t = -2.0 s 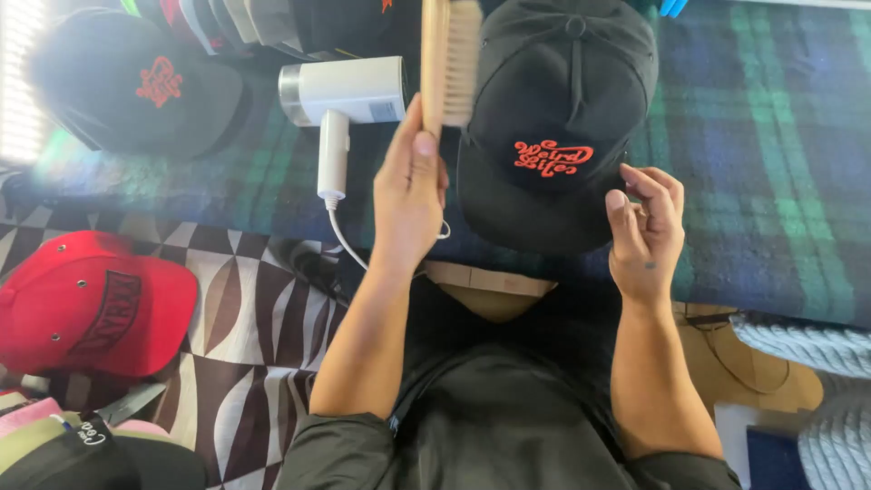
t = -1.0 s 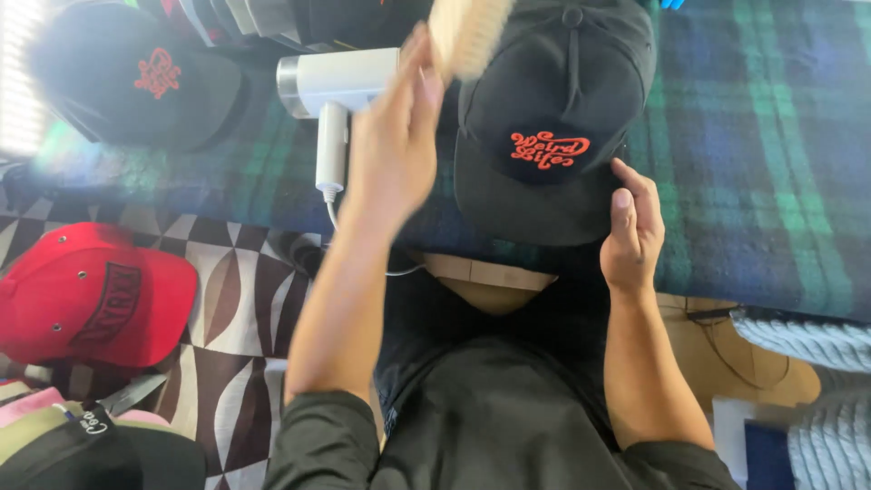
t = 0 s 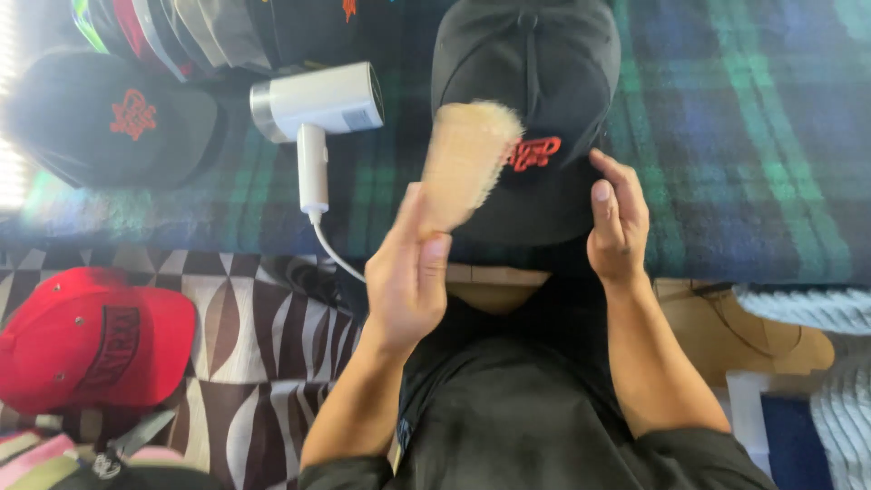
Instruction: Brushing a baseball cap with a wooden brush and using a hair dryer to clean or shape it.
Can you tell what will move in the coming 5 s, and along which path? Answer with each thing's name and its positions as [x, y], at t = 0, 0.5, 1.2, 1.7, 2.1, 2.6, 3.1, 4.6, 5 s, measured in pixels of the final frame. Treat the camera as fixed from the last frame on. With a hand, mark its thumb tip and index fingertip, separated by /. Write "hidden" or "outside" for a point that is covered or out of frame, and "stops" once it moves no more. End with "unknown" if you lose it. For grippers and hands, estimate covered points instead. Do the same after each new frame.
wooden bristle brush: [465, 163] [410, 236] [444, 169] [546, 243] [548, 201] [676, 38] [654, 85] [642, 142] [642, 142]
black baseball cap with orange lettering: [525, 109] [525, 109] [529, 124] [527, 134] [523, 133] [521, 123] [525, 114] [541, 116] [682, 60]
left hand: [435, 236]/[415, 188] [469, 274]/[456, 261] [489, 251]/[435, 213] [479, 229]/[479, 210] [478, 233]/[478, 215] [473, 233]/[463, 201] [476, 236]/[463, 203] [491, 107]/[483, 68] [443, 114]/[437, 7]
right hand: [604, 184]/[596, 150] [495, 315]/[504, 258] [494, 204]/[484, 160] [627, 277]/[611, 250] [607, 226]/[606, 213] [698, 45]/[692, 36] [655, 162]/[641, 148] unknown

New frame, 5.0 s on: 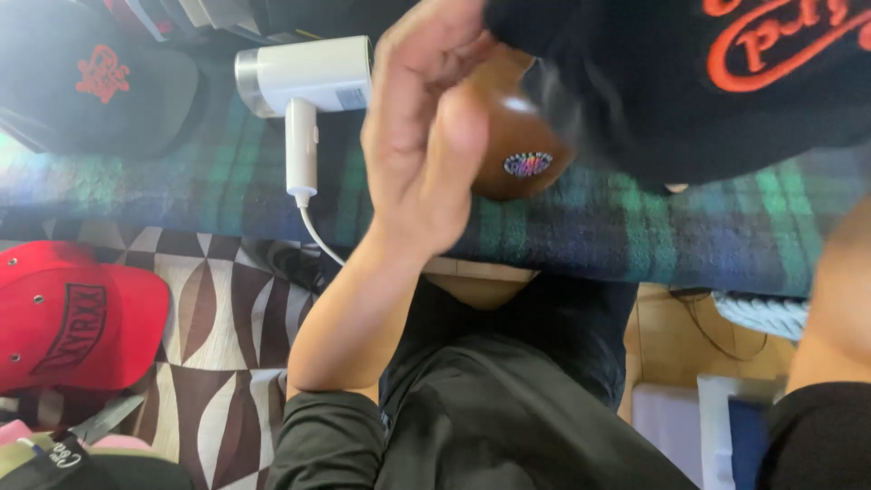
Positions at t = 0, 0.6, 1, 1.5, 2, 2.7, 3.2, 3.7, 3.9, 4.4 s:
wooden bristle brush: [651, 157] [651, 157] [651, 157] [651, 157] [651, 157] [633, 134] outside [622, 6] [574, 9] outside
black baseball cap with orange lettering: [694, 75] [556, 73] [537, 68] [541, 82] [539, 90] [545, 56] [540, 56] [542, 54] [537, 69] [545, 59]
left hand: [461, 122]/[461, 2] outside/[425, 0] [447, 33]/[450, 50] [457, 84]/[448, 12] [471, 118]/[441, 42] [465, 121]/[436, 50] [456, 119]/[436, 57] stops
right hand: [681, 47]/[700, 13] outside outside/[616, 5] [648, 76]/[618, 28] [646, 85]/[604, 44] [623, 155]/[649, 99] [774, 77]/[795, 26] unknown

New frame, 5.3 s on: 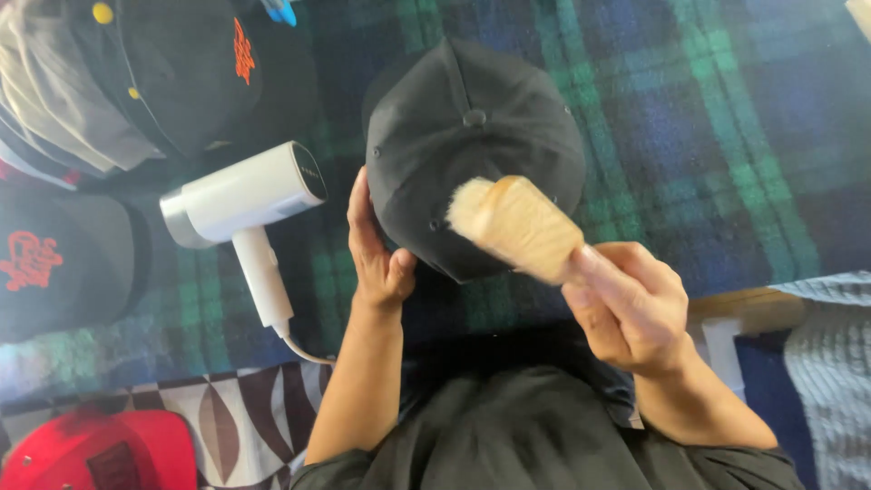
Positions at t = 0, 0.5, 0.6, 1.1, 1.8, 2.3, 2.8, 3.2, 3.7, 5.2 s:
wooden bristle brush: [520, 229] [599, 206] [642, 179] [609, 91] [639, 178] [522, 175] [615, 129] [601, 126] [490, 248] [394, 263]
black baseball cap with orange lettering: [475, 152] [470, 160] [481, 161] [479, 178] [486, 168] [479, 168] [474, 170] [480, 170] [468, 205] [475, 177]
left hand: [412, 265]/[360, 174] [411, 262]/[357, 174] [412, 265]/[361, 178] [412, 263]/[367, 182] [381, 252]/[366, 172] [376, 245]/[369, 171] [376, 241]/[371, 173] [376, 239]/[375, 173] [557, 426]/[506, 323] [410, 309]/[371, 274]
right hand: [584, 278]/[587, 243] [656, 257]/[666, 214] [639, 257]/[656, 215] [660, 172]/[655, 126] [637, 262]/[641, 231] [624, 242]/[621, 207] [643, 226]/[630, 180] [635, 223]/[627, 184] [549, 331]/[552, 325] [591, 213]/[586, 168]

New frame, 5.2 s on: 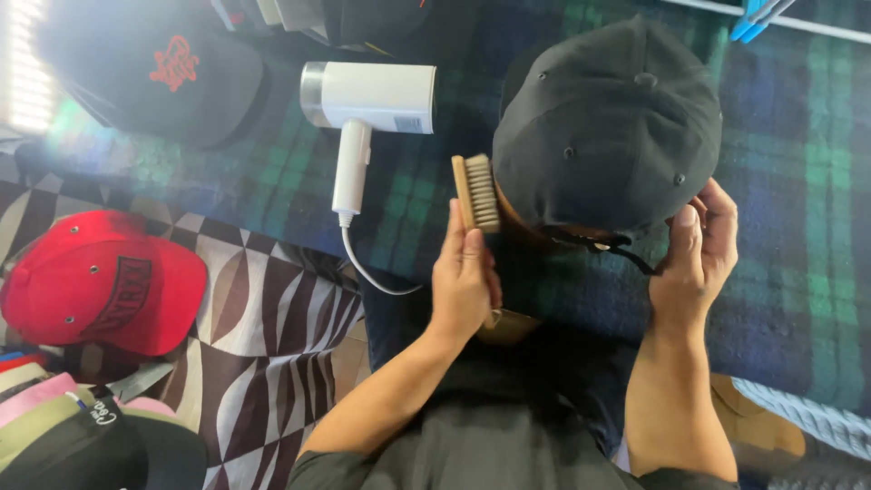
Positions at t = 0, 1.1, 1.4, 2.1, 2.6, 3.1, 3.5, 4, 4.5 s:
wooden bristle brush: [475, 196] [469, 172] [590, 42] [495, 138] [478, 177] [550, 34] [509, 108] [468, 173] [641, 107]
left hand: [477, 235]/[451, 196] [468, 209]/[452, 169] [530, 92]/[544, 33] [468, 197]/[459, 146] [466, 224]/[455, 181] [502, 58]/[522, 36] [481, 168]/[472, 115] [467, 224]/[457, 185] [546, 175]/[574, 112]
right hand: [690, 208]/[698, 175] [681, 212]/[687, 182] [686, 213]/[683, 188] [682, 211]/[679, 188] [676, 214]/[680, 188] [675, 218]/[678, 193] [672, 212]/[670, 190] [671, 211]/[673, 188] [672, 214]/[667, 194]

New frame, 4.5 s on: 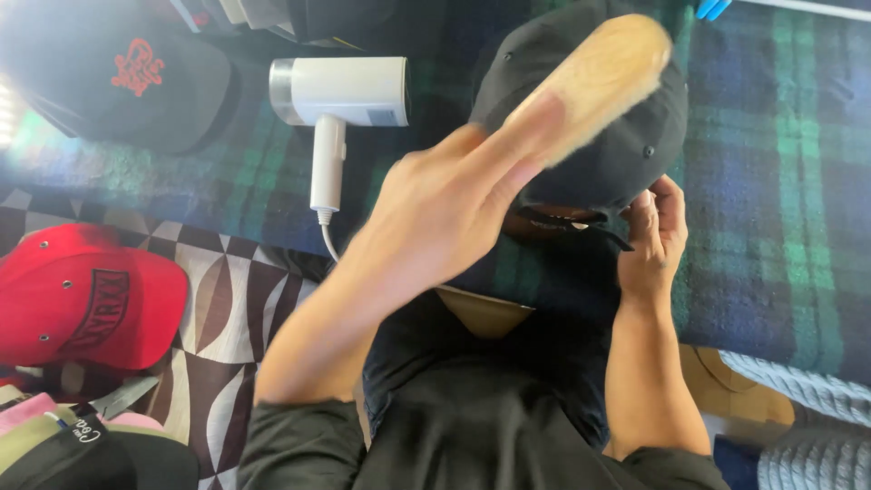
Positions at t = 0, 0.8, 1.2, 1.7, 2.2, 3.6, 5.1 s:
wooden bristle brush: [599, 84] [426, 157] [483, 181] hidden hidden [591, 4] [631, 229]
left hand: [513, 160]/[534, 94] [449, 215]/[404, 165] [541, 251]/[505, 195] [544, 231]/[522, 195] [542, 231]/[518, 197] [541, 231]/[518, 199] [531, 225]/[516, 191]
right hand: [644, 192]/[638, 173] [610, 282]/[614, 249] [582, 240]/[587, 185] [686, 100]/[660, 63] unknown

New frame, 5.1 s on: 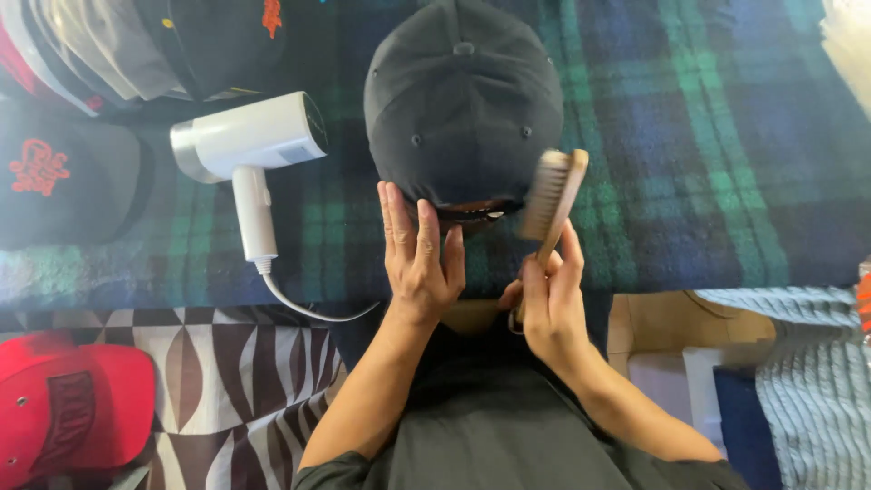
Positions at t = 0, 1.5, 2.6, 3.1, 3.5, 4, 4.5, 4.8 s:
wooden bristle brush: [555, 200] [592, 59] [395, 212] [403, 197] [359, 159] [345, 161] [330, 117] [357, 119]
left hand: [455, 221]/[425, 194] [443, 230]/[417, 202] [417, 268]/[373, 230] [410, 240]/[365, 208] [366, 206]/[333, 174] [346, 209]/[326, 173] [326, 166]/[307, 120] [336, 139]/[345, 121]
right hand: [552, 252]/[582, 208] [608, 141]/[607, 117] [481, 320]/[482, 280] [558, 244]/[559, 231] [550, 241]/[554, 229] [541, 238]/[545, 228] [534, 240]/[537, 230] [532, 243]/[532, 227]

